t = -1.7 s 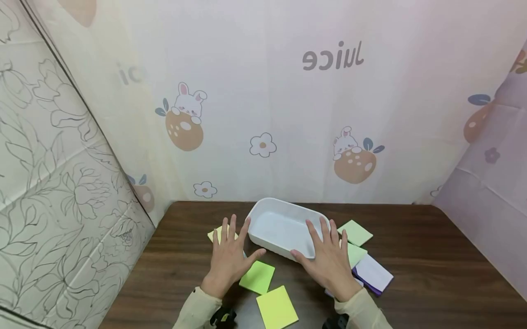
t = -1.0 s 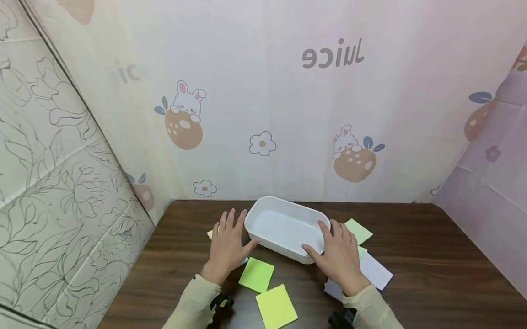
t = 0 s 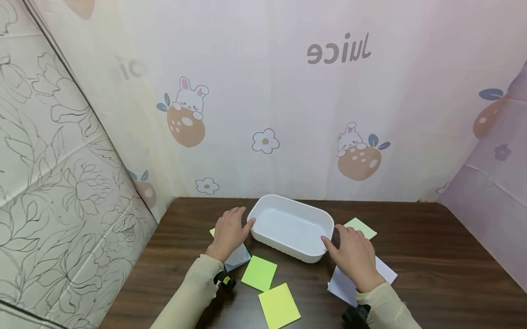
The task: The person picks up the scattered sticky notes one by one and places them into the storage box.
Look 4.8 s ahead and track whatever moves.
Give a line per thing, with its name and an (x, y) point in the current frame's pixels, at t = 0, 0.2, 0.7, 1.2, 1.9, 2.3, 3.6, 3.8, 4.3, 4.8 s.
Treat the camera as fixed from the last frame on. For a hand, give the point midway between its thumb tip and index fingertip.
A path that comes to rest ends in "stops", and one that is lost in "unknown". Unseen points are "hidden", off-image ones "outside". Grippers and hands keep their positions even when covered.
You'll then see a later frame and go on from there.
left hand: (257, 215) (258, 215) (258, 217) (255, 222) (251, 229) (251, 232) (251, 235) (251, 235) (251, 227) (253, 221)
right hand: (339, 234) (339, 237) (338, 247) (339, 245) (338, 239) (337, 236) (336, 229) (336, 229) (336, 223) (334, 225)

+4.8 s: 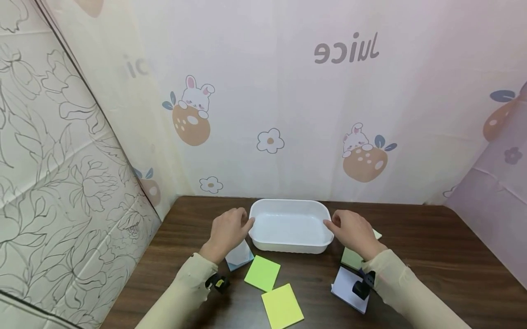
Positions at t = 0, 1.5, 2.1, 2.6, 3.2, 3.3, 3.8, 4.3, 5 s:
left hand: (257, 221) (287, 226) (298, 230) (308, 234) (316, 238) (316, 239) (321, 240) (320, 240) (327, 240)
right hand: (338, 226) (355, 226) (367, 226) (377, 229) (380, 228) (380, 228) (378, 234) (378, 236) (380, 226)

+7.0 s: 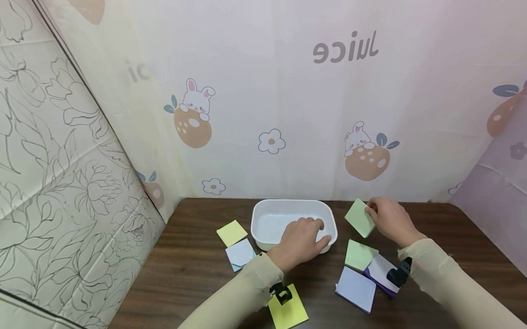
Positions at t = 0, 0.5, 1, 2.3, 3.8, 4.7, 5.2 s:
pale green sticky note pad: (361, 218) (356, 217) (351, 216) (329, 218) (314, 229) (313, 231) (312, 233)
left hand: (335, 234) (333, 232) (328, 230) (317, 227) (306, 228) stops
right hand: (376, 211) (370, 210) (365, 208) (344, 213) (327, 225) (325, 227) (323, 234)

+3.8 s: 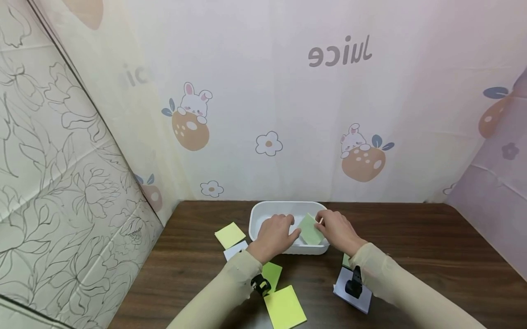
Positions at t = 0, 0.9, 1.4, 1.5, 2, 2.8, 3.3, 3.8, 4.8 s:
left hand: (304, 229) (303, 230) (303, 231) (303, 232) (304, 230) (303, 229) (302, 229) (298, 229) (283, 228)
right hand: (324, 226) (322, 228) (320, 235) (321, 235) (317, 230) (315, 227) (314, 229) (309, 232) (297, 237)

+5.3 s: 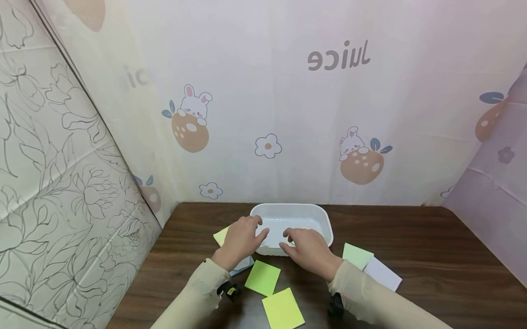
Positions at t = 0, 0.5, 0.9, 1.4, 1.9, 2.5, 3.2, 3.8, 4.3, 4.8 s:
left hand: (272, 229) (261, 229) (253, 229) (244, 229) (236, 228) (231, 234) (233, 235) (233, 238) (234, 235) (229, 226)
right hand: (290, 243) (285, 244) (278, 245) (269, 246) (261, 249) (260, 252) (256, 254) stops

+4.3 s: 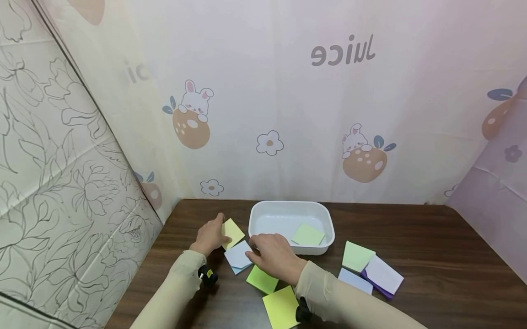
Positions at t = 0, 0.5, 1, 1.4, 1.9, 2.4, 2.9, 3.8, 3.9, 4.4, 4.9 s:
pale yellow sticky note pad: (231, 234) (230, 233) (227, 229) (225, 225) (224, 222) (227, 219) (231, 216) (242, 213) (244, 213) (252, 214) (262, 220)
left hand: (235, 232) (230, 223) (227, 219) (224, 215) (223, 212) (226, 209) (229, 205) (242, 202) (243, 202) (253, 203) (262, 209)
right hand: (257, 254) (257, 252) (256, 252) (256, 250) (257, 247) (262, 245) (265, 244) (274, 243) (275, 243) (280, 241) (286, 241)

